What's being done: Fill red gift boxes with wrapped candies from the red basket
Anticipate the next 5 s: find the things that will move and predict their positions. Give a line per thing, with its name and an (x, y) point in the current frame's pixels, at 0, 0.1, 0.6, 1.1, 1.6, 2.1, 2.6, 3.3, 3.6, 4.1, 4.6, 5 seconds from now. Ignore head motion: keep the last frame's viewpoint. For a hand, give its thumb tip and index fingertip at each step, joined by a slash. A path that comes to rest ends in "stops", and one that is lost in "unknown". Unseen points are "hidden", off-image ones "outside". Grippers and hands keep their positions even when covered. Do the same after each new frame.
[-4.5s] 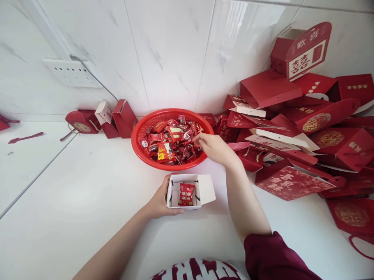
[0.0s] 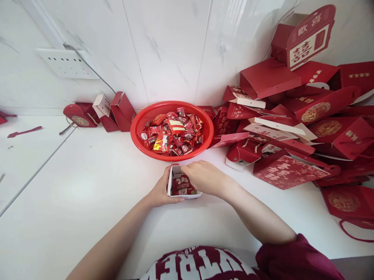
red gift box with cream handles: (184, 183) (184, 183) (184, 182) (187, 185) (188, 185) (185, 183) (184, 192) (185, 197) (189, 199) (145, 185) (110, 169) (100, 163)
left hand: (184, 201)/(180, 167) (184, 201)/(180, 167) (185, 201)/(179, 166) (154, 173)/(162, 169) (170, 189)/(178, 178) (173, 188)/(175, 190) (174, 188)/(172, 177) (172, 193)/(176, 172) (179, 203)/(194, 184) (158, 199)/(157, 178) (110, 173)/(110, 168) (102, 169)/(103, 154)
right hand: (192, 175)/(187, 175) (190, 176)/(184, 176) (186, 182)/(183, 187) (223, 173)/(219, 169) (201, 204)/(200, 182) (198, 185)/(198, 172) (197, 188)/(192, 173) (197, 187)/(193, 174) (198, 187)/(193, 175) (177, 252)/(164, 226) (187, 222)/(177, 217) (190, 216)/(180, 217)

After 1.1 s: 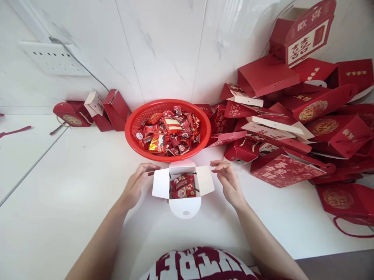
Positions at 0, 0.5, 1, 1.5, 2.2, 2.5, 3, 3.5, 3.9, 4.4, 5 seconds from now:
red gift box with cream handles: (184, 187) (184, 186) (182, 185) (180, 194) (181, 199) (185, 201) (140, 188) (103, 171) (93, 165) (75, 144) (62, 129)
left hand: (149, 174)/(158, 170) (166, 191)/(174, 180) (169, 190)/(171, 192) (170, 190)/(168, 179) (168, 194)/(172, 173) (176, 206)/(191, 186) (154, 201)/(153, 180) (103, 176)/(104, 170) (95, 171)/(96, 156) (63, 146)/(62, 145) (71, 128)/(60, 126)
right hand: (220, 174)/(217, 170) (198, 206)/(197, 183) (195, 187)/(195, 173) (194, 189)/(189, 174) (194, 188)/(190, 175) (195, 188)/(190, 176) (173, 256)/(160, 230) (184, 224)/(174, 219) (187, 218)/(177, 218) (185, 218)/(177, 218) (183, 212)/(175, 214)

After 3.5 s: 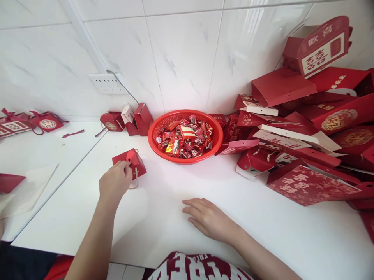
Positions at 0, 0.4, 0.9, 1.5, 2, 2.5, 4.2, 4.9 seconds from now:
red gift box with cream handles: (130, 164) (123, 159) (113, 142) (105, 131) stops
red gift box with dark red handles: (369, 222) (369, 222) (369, 222) (369, 222) (369, 222) (369, 222) (373, 233) (198, 193)
left hand: (130, 168)/(130, 164) (124, 164)/(126, 152) (105, 143)/(104, 142) (111, 131)/(104, 128) (115, 131)/(94, 127) unknown
right hand: (191, 220)/(183, 214) (195, 216)/(185, 214) (193, 215)/(185, 214) (192, 209)/(184, 210) (191, 209)/(184, 208) (223, 189)/(216, 180) outside (210, 206)/(199, 202)

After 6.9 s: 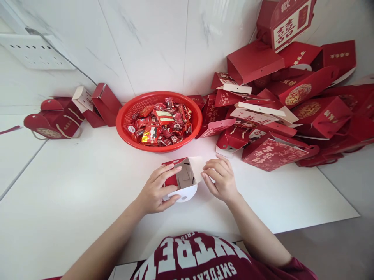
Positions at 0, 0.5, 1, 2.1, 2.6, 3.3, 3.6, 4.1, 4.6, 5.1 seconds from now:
left hand: (176, 193)/(178, 191) (184, 200)/(191, 192) (177, 193)/(173, 174) (180, 192)/(167, 184) (180, 196)/(170, 160) stops
right hand: (203, 173)/(203, 177) (195, 177)/(202, 184) (195, 176)/(203, 183) (176, 163)/(176, 166) (173, 164)/(171, 167) (171, 160)/(173, 166) stops

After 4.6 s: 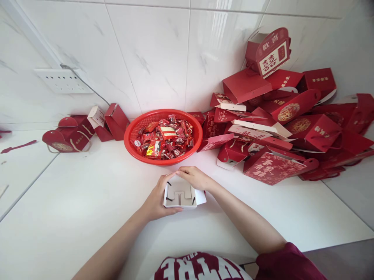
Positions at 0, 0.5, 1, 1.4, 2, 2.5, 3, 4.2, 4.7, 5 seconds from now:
red gift box with dark red handles: (180, 193) (180, 193) (180, 193) (180, 193) (180, 192) (179, 193) (179, 192) (172, 186) stops
red, yellow and white candy packet: (154, 149) (154, 149) (154, 149) (154, 149) (154, 149) (154, 149) (154, 149) (150, 151) (163, 134) (175, 129)
left hand: (181, 209)/(175, 173) (181, 209)/(176, 173) (181, 210)/(176, 174) (181, 208)/(175, 174) (181, 208)/(175, 174) (181, 207)/(175, 175) (179, 205)/(174, 173) (173, 202)/(166, 170) stops
right hand: (176, 172)/(179, 180) (175, 172)/(179, 180) (175, 172)/(179, 180) (176, 171)/(179, 180) (176, 171)/(180, 180) (176, 171)/(179, 180) (176, 172)/(180, 180) (156, 153)/(162, 155) (170, 137)/(176, 139) (180, 131)/(185, 136)

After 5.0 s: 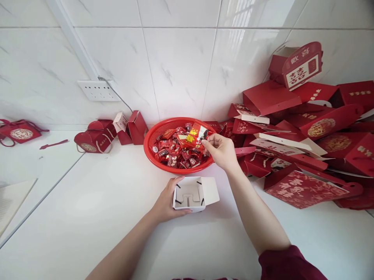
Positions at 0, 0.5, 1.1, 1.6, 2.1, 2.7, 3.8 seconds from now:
orange-red wrapped candy: hidden hidden (193, 158) (200, 150) (200, 154) (200, 154) hidden
right hand: (202, 140)/(206, 145) (184, 156)/(183, 164) (193, 156)/(194, 164) (206, 139)/(200, 137) (192, 134)/(194, 131) (185, 127)/(188, 124) unknown

